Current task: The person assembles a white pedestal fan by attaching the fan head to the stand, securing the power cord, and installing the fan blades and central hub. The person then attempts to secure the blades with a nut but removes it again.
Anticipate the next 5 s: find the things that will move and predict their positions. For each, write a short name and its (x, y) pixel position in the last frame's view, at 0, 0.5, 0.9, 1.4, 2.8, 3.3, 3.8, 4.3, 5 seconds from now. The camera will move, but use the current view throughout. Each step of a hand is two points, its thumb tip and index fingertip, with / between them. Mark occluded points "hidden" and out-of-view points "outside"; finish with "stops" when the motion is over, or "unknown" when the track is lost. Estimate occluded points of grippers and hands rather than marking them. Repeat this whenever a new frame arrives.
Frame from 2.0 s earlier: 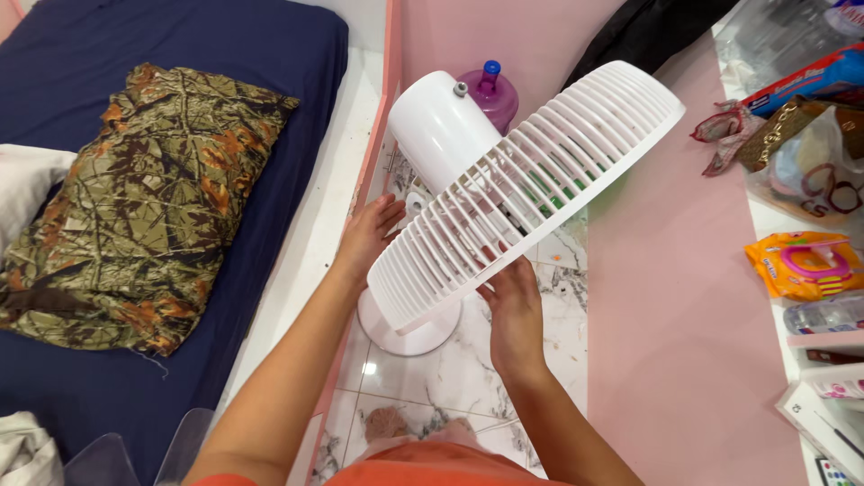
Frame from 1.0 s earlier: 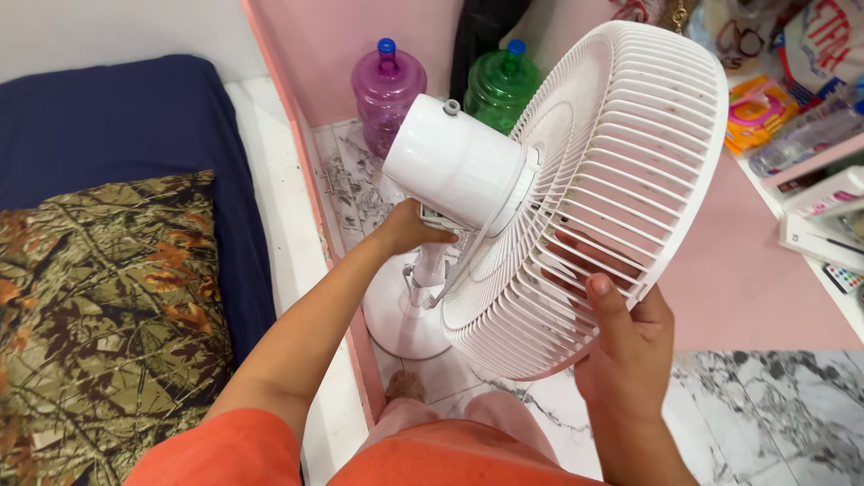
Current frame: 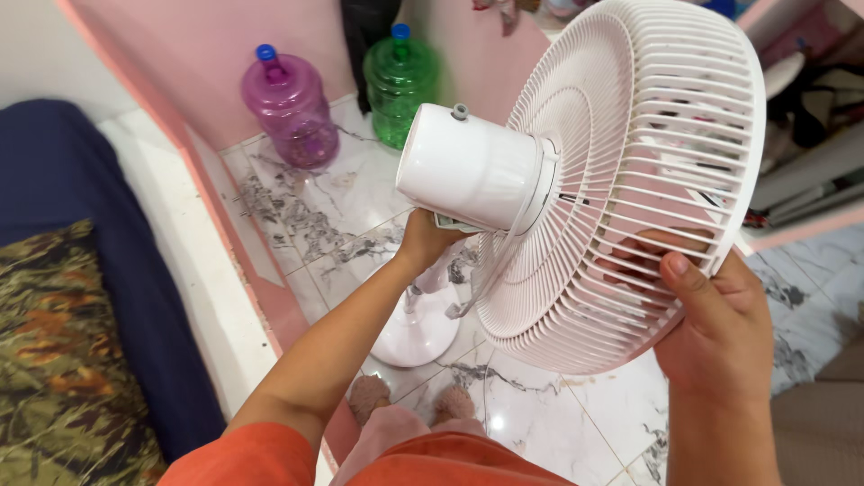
white pedestal fan: (540, 196) (561, 184) (558, 183) (562, 187) (544, 187) (551, 183) stops
white power cord: (489, 274) (489, 274) (489, 274) (489, 274) (384, 111) (406, 116) (400, 123) (406, 145) (390, 137)
left hand: (477, 231)/(464, 215) (501, 218)/(490, 201) (498, 217)/(492, 195) (483, 222)/(487, 198) (425, 108)/(441, 94) (441, 107)/(460, 99) (436, 111)/(456, 103) (437, 140)/(451, 127) (416, 116)/(435, 110)
right hand: (676, 260)/(657, 233) (727, 241)/(703, 227) (720, 259)/(753, 231) (475, 246)/(526, 204) (486, 186)/(547, 150) (435, 239)/(451, 210) (460, 226)/(501, 208) (458, 219)/(484, 205) (460, 224)/(500, 212)

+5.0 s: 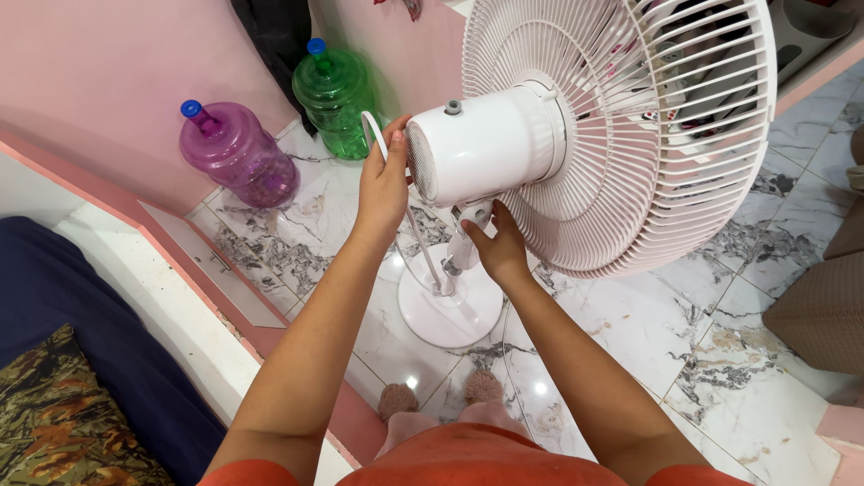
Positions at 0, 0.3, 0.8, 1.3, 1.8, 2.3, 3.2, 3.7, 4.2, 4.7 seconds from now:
white pedestal fan: (533, 155) (532, 150) (531, 151) (524, 148) (529, 145) (536, 138) stops
white power cord: (386, 159) (383, 167) (388, 182) (386, 181) (384, 179) (388, 172) (405, 196) (412, 217) (438, 217) (441, 207)
left hand: (397, 132)/(411, 121) (393, 145)/(408, 132) (399, 163)/(412, 148) (397, 160)/(405, 143) (396, 159)/(410, 145) (400, 159)/(418, 149) (430, 183)/(433, 189) (436, 209)/(438, 198) (455, 216)/(457, 199) (460, 205)/(465, 183)
right hand: (464, 223)/(496, 199) (476, 227)/(498, 207) (471, 196)/(480, 155) (433, 259)/(432, 207) (429, 258)/(439, 202) (442, 276)/(436, 237) (496, 247)/(502, 228) (469, 234)/(471, 226) (502, 232)/(499, 227) (493, 221)/(490, 215)

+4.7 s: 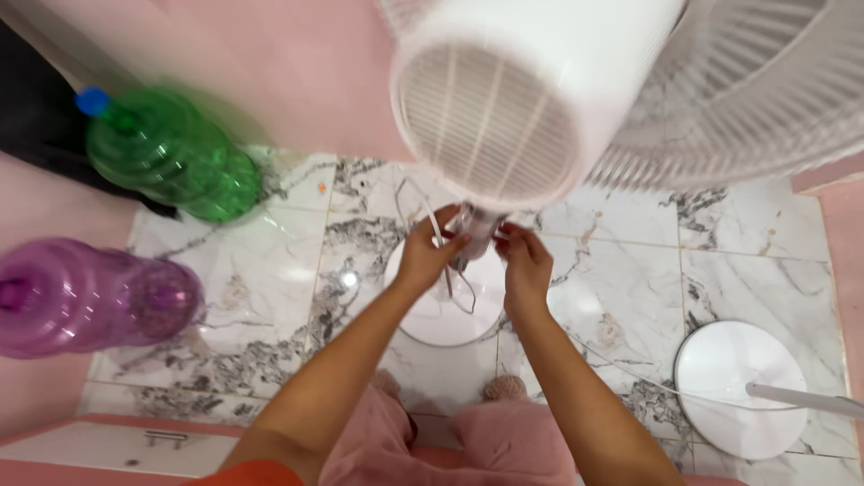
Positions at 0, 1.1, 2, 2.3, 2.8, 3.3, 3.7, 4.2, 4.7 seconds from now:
white pedestal fan: (520, 115) (479, 186) (480, 175) (480, 175) (479, 165) (468, 172) (466, 179) (468, 168) (477, 160)
white power cord: (440, 243) (447, 254) (438, 256) (449, 256) (486, 230) (491, 242) (491, 249) stops
left hand: (470, 237)/(458, 203) (463, 222)/(451, 190) (443, 229)/(454, 228) (438, 224)/(446, 216) (523, 194)/(495, 158) (524, 197)/(494, 168) (522, 202)/(496, 174) (527, 198)/(497, 172) (531, 191)/(505, 161)
right hand: (514, 233)/(503, 226) (479, 254)/(470, 254) (459, 252)/(453, 248) (473, 239)/(457, 242) (477, 235)/(464, 243) (484, 241)/(471, 251) (482, 245)/(469, 252) (479, 240)/(474, 256) (485, 229)/(478, 245)

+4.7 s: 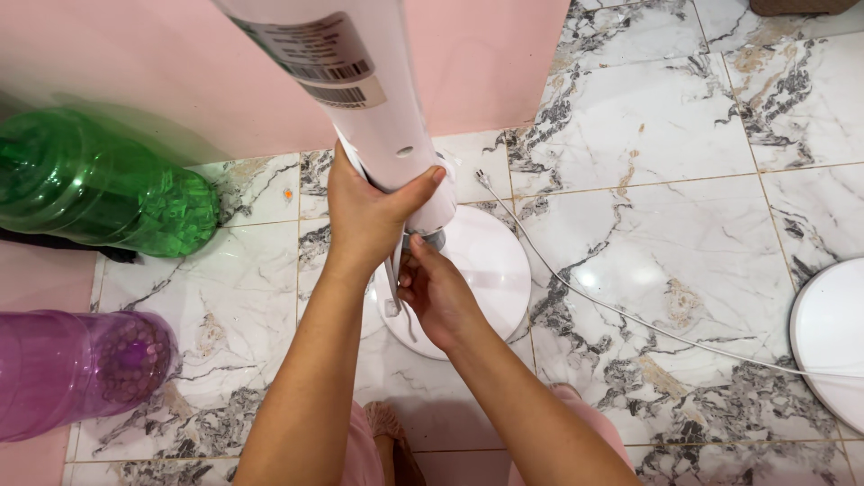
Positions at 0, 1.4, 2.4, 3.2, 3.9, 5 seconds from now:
white pedestal fan: (391, 142) (417, 128) (421, 135) (426, 135) (425, 121) (411, 135)
white power cord: (393, 270) (381, 252) (386, 253) (384, 248) (385, 243) (374, 250)
left hand: (438, 169)/(395, 132) (427, 156)/(390, 112) (432, 165)/(401, 118) (438, 172)/(413, 113) (437, 162)/(415, 106) (414, 202)/(416, 154)
right hand: (418, 235)/(413, 258) (412, 231)/(434, 196) (409, 252)/(405, 221) (402, 240)/(406, 220) (402, 230)/(419, 213) (410, 256)/(412, 222)

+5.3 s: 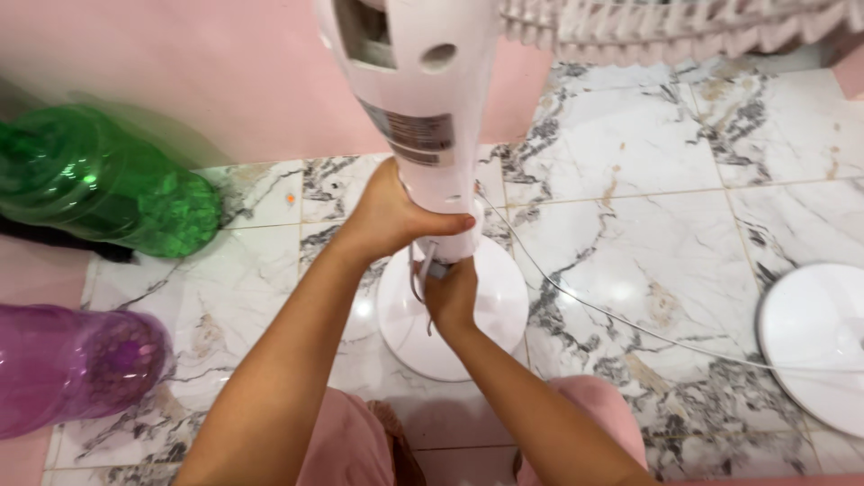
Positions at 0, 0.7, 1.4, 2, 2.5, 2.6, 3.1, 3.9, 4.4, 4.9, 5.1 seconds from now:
white power cord: (420, 274) (416, 292) (412, 301) (417, 304) (412, 305) (418, 304) (424, 306) (433, 301) (444, 293) (458, 290) (465, 291)
left hand: (468, 226)/(462, 180) (467, 225)/(444, 179) (470, 219)/(434, 180) (472, 219)/(437, 181) (476, 222)/(441, 181) (477, 223)/(445, 179) (483, 223)/(447, 175) (484, 219)/(448, 183) (493, 195)/(446, 157) (509, 174)/(457, 140) (516, 177)/(465, 140)
right hand: (416, 262)/(441, 243) (425, 282)/(423, 249) (426, 278)/(420, 250) (424, 279)/(425, 242) (423, 259)/(429, 240) (425, 264)/(429, 238) (424, 271)/(438, 238) (434, 274)/(426, 240) (445, 288)/(433, 263) (435, 282)/(451, 264) (453, 295)/(452, 262)

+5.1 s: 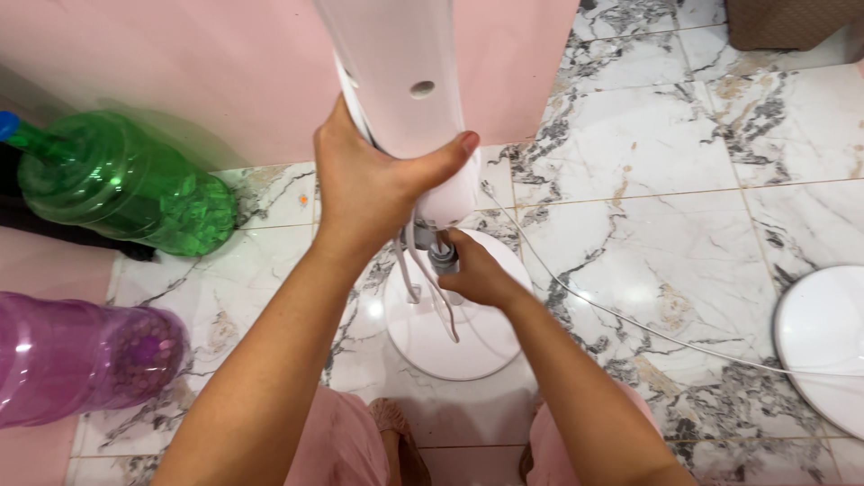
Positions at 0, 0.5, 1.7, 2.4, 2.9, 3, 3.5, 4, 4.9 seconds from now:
white pedestal fan: (414, 119) (413, 121) (427, 121) (427, 125) (428, 126) (433, 127) (430, 123) (440, 128) (456, 129)
white power cord: (414, 263) (413, 265) (422, 261) (420, 265) (416, 270) (417, 269) (418, 269) (423, 274) (431, 276)
left hand: (467, 137)/(417, 98) (468, 138)/(414, 103) (484, 141)/(426, 101) (484, 144)/(425, 100) (486, 149)/(428, 103) (489, 147)/(431, 104) (490, 140)/(427, 99) (502, 146)/(437, 100) (519, 147)/(456, 95)
right hand: (436, 276)/(438, 243) (433, 279)/(456, 251) (428, 273)/(447, 256) (443, 285)/(437, 256) (430, 288)/(442, 254) (429, 287)/(434, 250) (419, 277)/(441, 255) (422, 264)/(436, 252) (428, 269)/(444, 253)

